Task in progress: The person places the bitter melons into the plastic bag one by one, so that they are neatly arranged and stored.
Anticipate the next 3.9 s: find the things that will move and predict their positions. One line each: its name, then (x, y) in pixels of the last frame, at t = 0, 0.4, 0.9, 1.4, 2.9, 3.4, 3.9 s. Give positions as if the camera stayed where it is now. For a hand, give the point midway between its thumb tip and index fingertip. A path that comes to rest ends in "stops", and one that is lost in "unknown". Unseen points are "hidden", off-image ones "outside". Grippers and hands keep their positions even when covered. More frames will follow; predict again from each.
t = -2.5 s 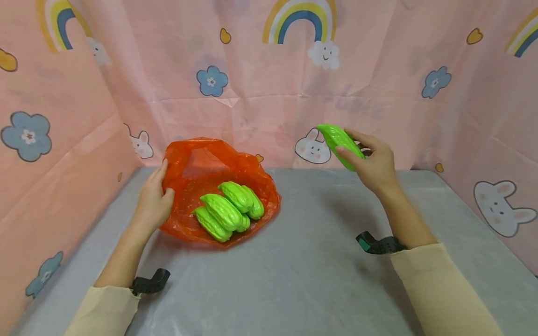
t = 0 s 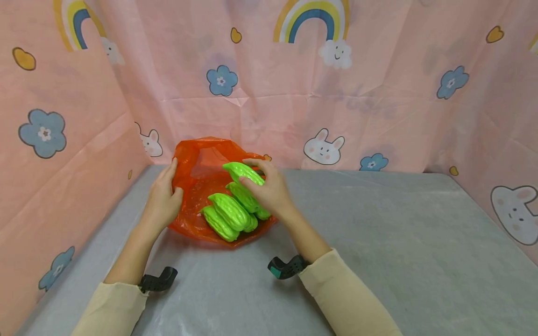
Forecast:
green bitter melon: (245, 175) (241, 181) (236, 185) (234, 189) (238, 192) stops
right hand: (249, 170) (243, 174) (239, 179) (236, 183) (241, 176) (249, 165) (277, 168)

